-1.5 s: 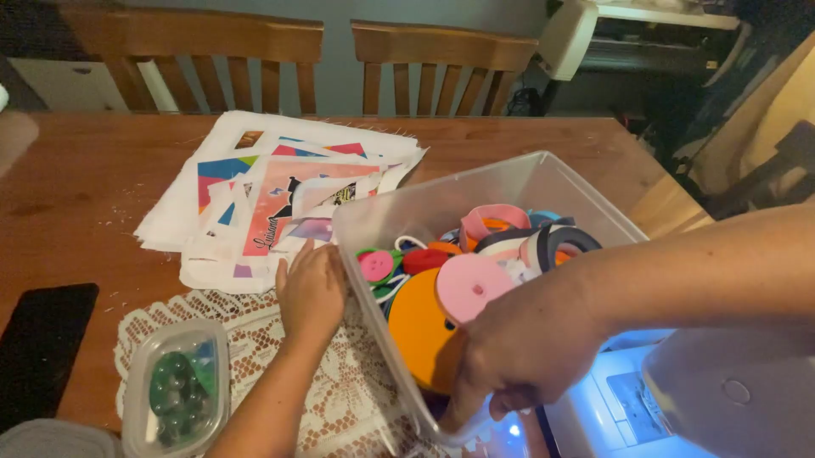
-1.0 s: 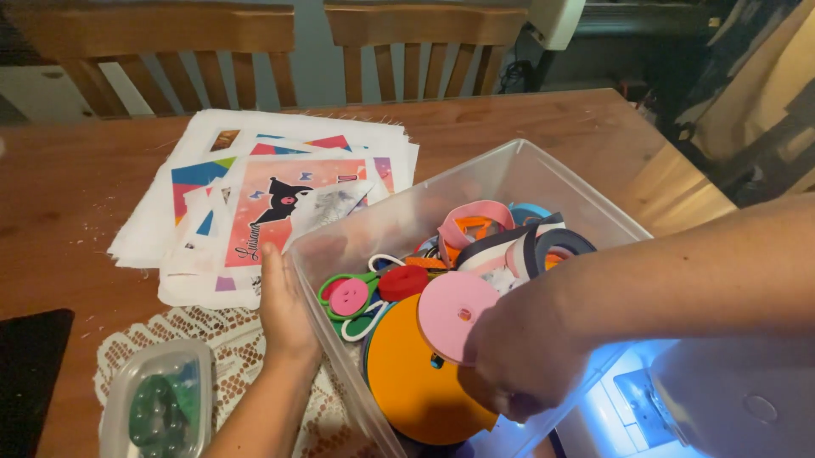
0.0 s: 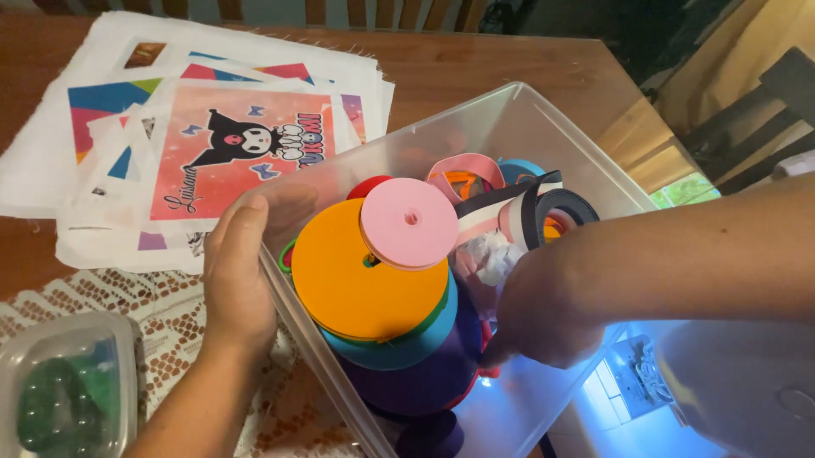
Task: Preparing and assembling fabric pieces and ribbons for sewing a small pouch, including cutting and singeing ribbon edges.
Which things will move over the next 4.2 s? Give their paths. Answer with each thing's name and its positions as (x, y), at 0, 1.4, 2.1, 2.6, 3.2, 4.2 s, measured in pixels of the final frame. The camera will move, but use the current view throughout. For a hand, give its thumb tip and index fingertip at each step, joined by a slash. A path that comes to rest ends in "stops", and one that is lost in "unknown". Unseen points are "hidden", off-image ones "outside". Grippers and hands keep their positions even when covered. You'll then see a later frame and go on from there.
black and pale pink ribbon coils: (554, 216) (554, 216) (507, 157) (507, 98) (488, 141) (524, 89)
crumpled white plastic bag: (488, 261) (486, 179) (488, 172) stops
right hand: (538, 325)/(490, 370) (503, 145)/(486, 121) (527, 185)/(483, 150) (519, 130)/(511, 64) (511, 170)/(483, 124) (508, 282)/(493, 301)

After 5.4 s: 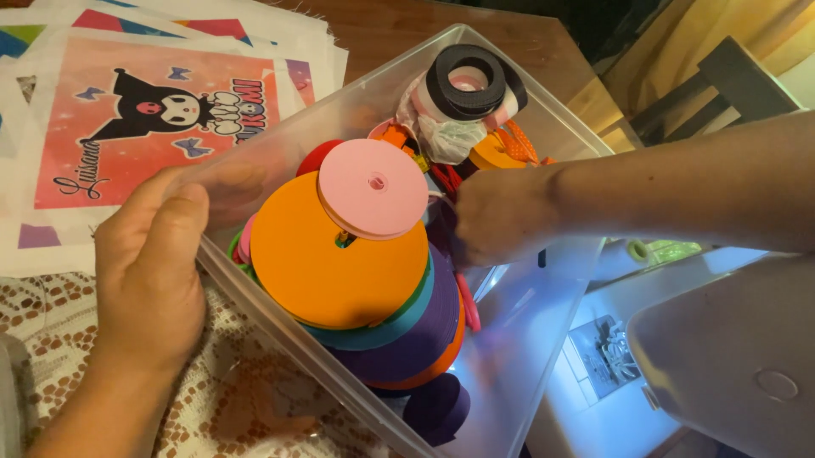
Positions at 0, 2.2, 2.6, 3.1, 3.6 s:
clear plastic storage bin: (407, 248) (483, 164) (514, 125) (748, 218) (748, 218)
left hand: (197, 192)/(249, 175) (428, 218)/(377, 161) (432, 76)/(375, 59) unknown
right hand: (478, 246)/(484, 251) outside outside unknown

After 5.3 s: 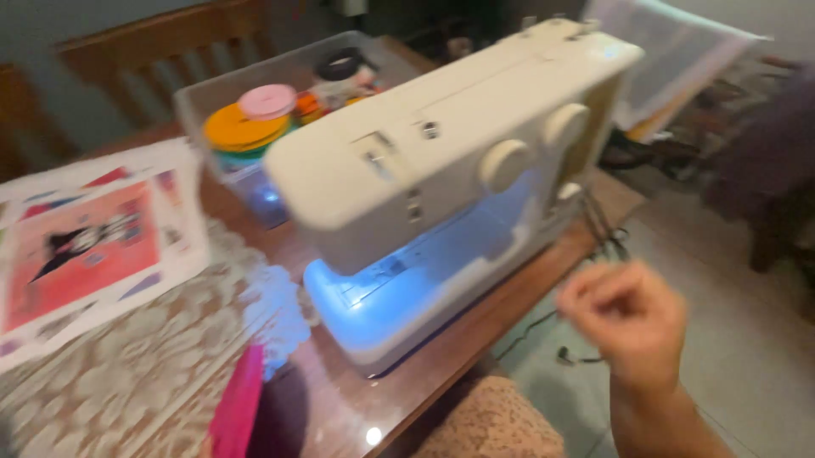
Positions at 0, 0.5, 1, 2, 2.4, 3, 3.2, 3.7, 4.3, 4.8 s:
large magenta ribbon roll: hidden hidden (347, 399) outside outside outside outside outside outside outside
right hand: (545, 306)/(560, 302) (631, 190)/(657, 183) (643, 184)/(652, 187) (307, 444)/(312, 449) outside/(274, 457) outside outside (244, 457)/outside outside outside

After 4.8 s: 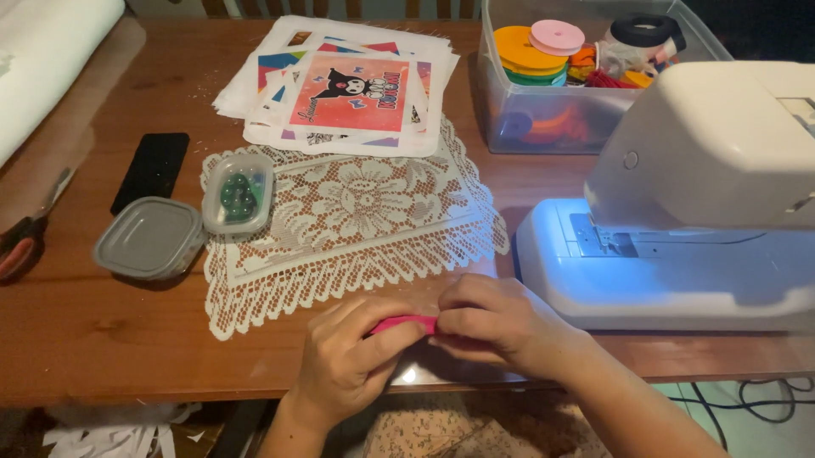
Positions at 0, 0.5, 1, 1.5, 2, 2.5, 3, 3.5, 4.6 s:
large magenta ribbon roll: (407, 326) (415, 323) (415, 318) (409, 304) (372, 272) (377, 286) stops
black and red scissors: (31, 228) (31, 228) (31, 228) (31, 228) (31, 228) (31, 228) (31, 228) (45, 203) outside
left hand: (409, 334)/(426, 323) (399, 329)/(413, 323) (402, 326)/(417, 319) (388, 309)/(393, 300) (355, 238)/(350, 222) (367, 235)/(371, 234) (240, 196)/(240, 195) (60, 212)/(51, 202) outside
right hand: (436, 340)/(440, 327) (446, 336)/(444, 308) (447, 319)/(451, 321) (462, 299)/(461, 297) (404, 215)/(412, 212) (367, 226)/(377, 222) (373, 242)/(377, 240) (365, 246)/(364, 239) (396, 205)/(388, 198)

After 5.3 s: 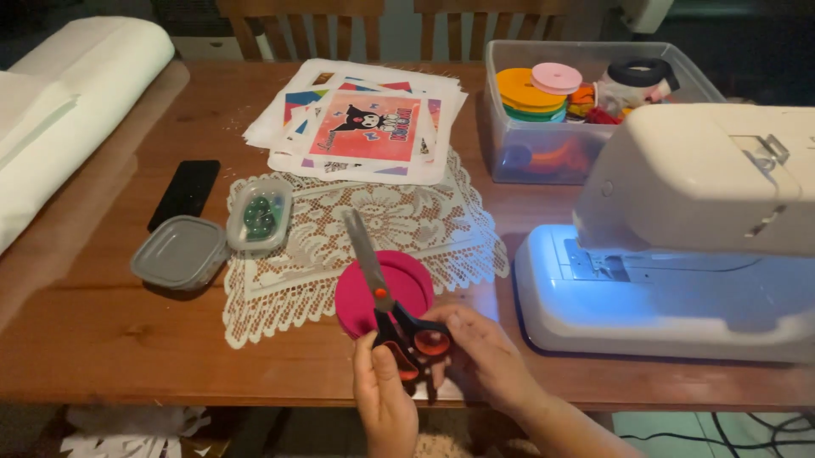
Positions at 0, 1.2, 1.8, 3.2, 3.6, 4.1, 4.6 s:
black and red scissors: (392, 312) (532, 356) (443, 383) (496, 353) (524, 363) (492, 322) (508, 330)
left hand: (378, 353)/(386, 330) (414, 288)/(419, 278) (394, 342)/(398, 340) (433, 312)/(430, 284) (444, 301)/(448, 291) (249, 442)/(236, 419) (395, 291)/(392, 281)
right hand: (450, 326)/(426, 320) (508, 401)/(517, 385) (444, 440)/(453, 428) (477, 404)/(484, 408) (499, 404)/(505, 401) (477, 370)/(490, 366) (493, 373)/(515, 371)

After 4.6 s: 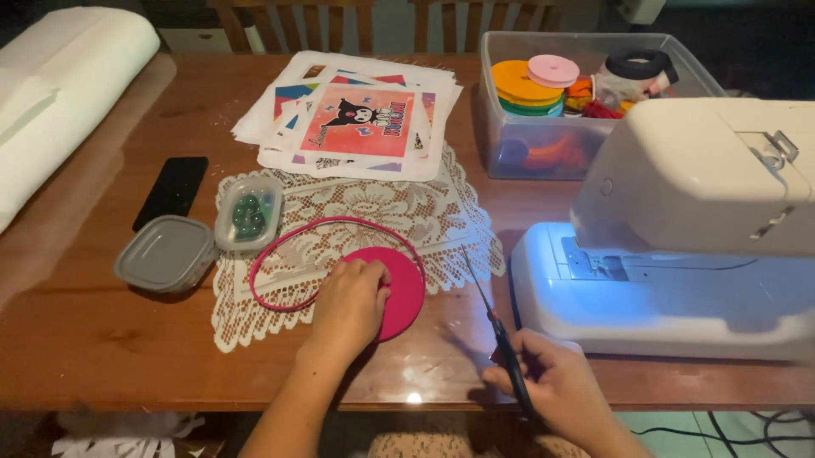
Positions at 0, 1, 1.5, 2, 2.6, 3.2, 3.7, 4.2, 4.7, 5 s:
large magenta ribbon roll: (388, 291) (388, 291) (388, 291) (388, 291) (388, 291) (388, 291) (369, 292) (369, 291) (367, 291) (375, 293)
black and red scissors: (498, 331) (242, 191) (207, 179) (331, 164) (325, 181) stops
pink cartoon-print fabric piece: (358, 121) (358, 121) (358, 121) (358, 121) (358, 121) (355, 119) (355, 120) (351, 119) (397, 176) (421, 202)
left hand: (384, 291)/(381, 282) (64, 381)/(54, 374) unknown
right hand: (482, 375)/(505, 373) (306, 206)/(312, 199) (265, 199)/(263, 185) (374, 190)/(383, 181) (397, 155)/(401, 155) (397, 156)/(412, 142) (402, 156)/(420, 136) (397, 133)/(407, 118) (463, 148)/(468, 138) (383, 314)/(384, 268)

